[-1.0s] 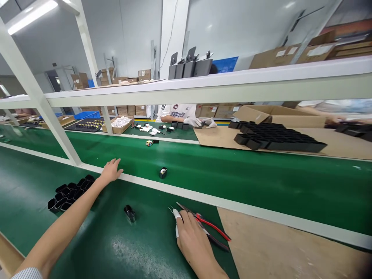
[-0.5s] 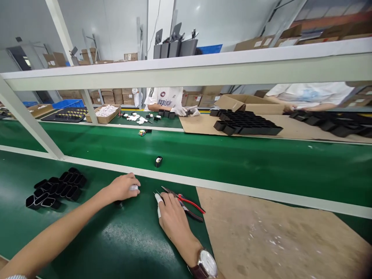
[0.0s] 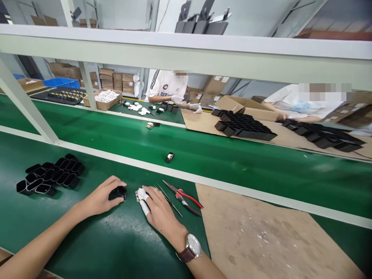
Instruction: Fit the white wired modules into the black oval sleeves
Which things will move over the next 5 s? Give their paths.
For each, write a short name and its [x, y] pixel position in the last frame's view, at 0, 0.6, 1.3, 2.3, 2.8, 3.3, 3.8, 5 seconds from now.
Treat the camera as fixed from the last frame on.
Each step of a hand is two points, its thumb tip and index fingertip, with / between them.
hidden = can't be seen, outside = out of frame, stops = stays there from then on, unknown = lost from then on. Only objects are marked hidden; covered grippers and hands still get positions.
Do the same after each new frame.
black oval sleeve: [118, 193] [124, 199] [127, 202] [128, 206] [127, 208] [129, 202] stops
white wired module: [141, 195] [142, 198] [134, 204] [134, 205] [133, 204] [130, 200] stops
metal tweezers: [170, 200] [170, 200] [170, 200] [170, 200] [170, 200] [162, 198] [145, 203] [143, 205]
left hand: [121, 197]/[127, 186] [129, 212]/[132, 185] [128, 209]/[132, 186] [130, 210]/[135, 191] [130, 212]/[134, 194] [128, 207]/[132, 187] stops
right hand: [144, 201]/[138, 192] [147, 202]/[144, 189] [142, 211]/[139, 193] [140, 212]/[137, 193] [138, 215]/[136, 214] [166, 201]/[158, 198] [150, 207]/[142, 207] [146, 208]/[142, 215]

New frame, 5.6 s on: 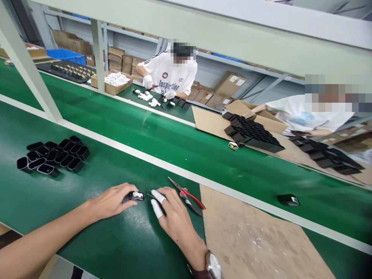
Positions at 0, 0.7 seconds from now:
right hand: [158, 202]/[152, 193] [150, 205]/[146, 191]

